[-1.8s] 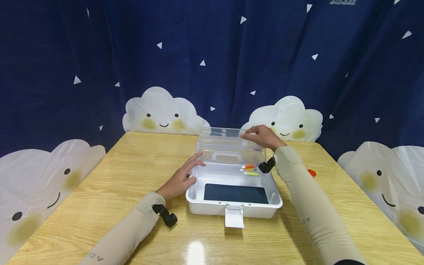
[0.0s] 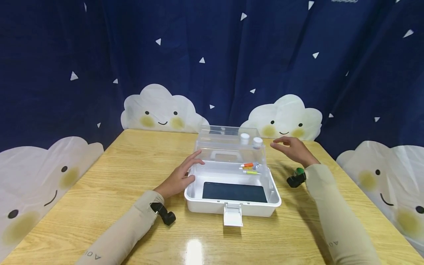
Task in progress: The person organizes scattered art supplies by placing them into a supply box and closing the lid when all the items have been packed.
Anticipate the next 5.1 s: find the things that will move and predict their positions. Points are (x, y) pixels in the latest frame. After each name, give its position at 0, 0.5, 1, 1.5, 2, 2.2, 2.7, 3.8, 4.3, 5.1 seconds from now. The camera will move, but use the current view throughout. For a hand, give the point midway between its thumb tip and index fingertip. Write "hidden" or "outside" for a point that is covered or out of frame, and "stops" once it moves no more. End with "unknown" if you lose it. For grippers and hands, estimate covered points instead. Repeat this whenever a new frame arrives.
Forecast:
right hand: (274, 143) (280, 151) (289, 157) (294, 160) (296, 164) (296, 167) (295, 172) (298, 172) (295, 172) (291, 167)

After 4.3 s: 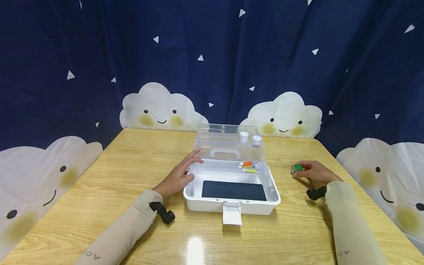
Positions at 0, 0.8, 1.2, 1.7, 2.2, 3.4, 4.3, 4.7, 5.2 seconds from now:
small paint jar with green lid: (297, 170) (293, 165) (289, 160) (282, 152) (278, 143) (260, 127) (242, 127) (237, 131) (233, 135)
right hand: (295, 170) (291, 165) (287, 160) (280, 152) (276, 143) (259, 127) (240, 130) (235, 134) (233, 137)

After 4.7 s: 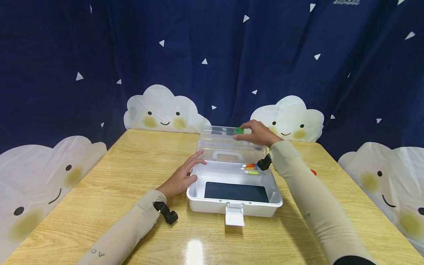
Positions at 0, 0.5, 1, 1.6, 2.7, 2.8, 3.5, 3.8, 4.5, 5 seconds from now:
small paint jar with green lid: (239, 133) (236, 137) (236, 139) stops
right hand: (238, 136) (236, 139) (235, 141) (234, 141) (240, 137) (243, 137) (258, 137) (265, 140) (286, 150) (296, 159)

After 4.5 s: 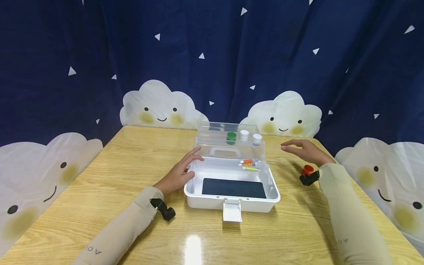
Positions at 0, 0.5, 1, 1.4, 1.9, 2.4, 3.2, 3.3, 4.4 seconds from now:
right hand: (284, 147) (294, 155) (299, 158) (302, 160) (303, 163) (303, 165) stops

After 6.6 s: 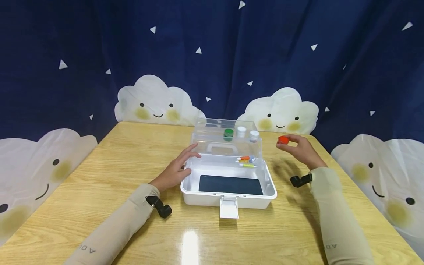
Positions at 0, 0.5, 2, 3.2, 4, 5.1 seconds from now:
small paint jar with red lid: (283, 141) (275, 133) (238, 119) (213, 126) (210, 130) (212, 131)
right hand: (280, 142) (272, 134) (235, 120) (211, 128) (210, 131) (211, 132)

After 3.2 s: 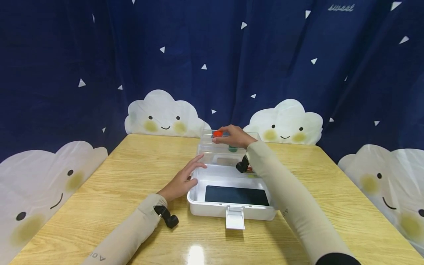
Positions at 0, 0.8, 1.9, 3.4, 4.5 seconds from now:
right hand: (216, 138) (215, 141) (216, 142) (239, 137) (270, 141)

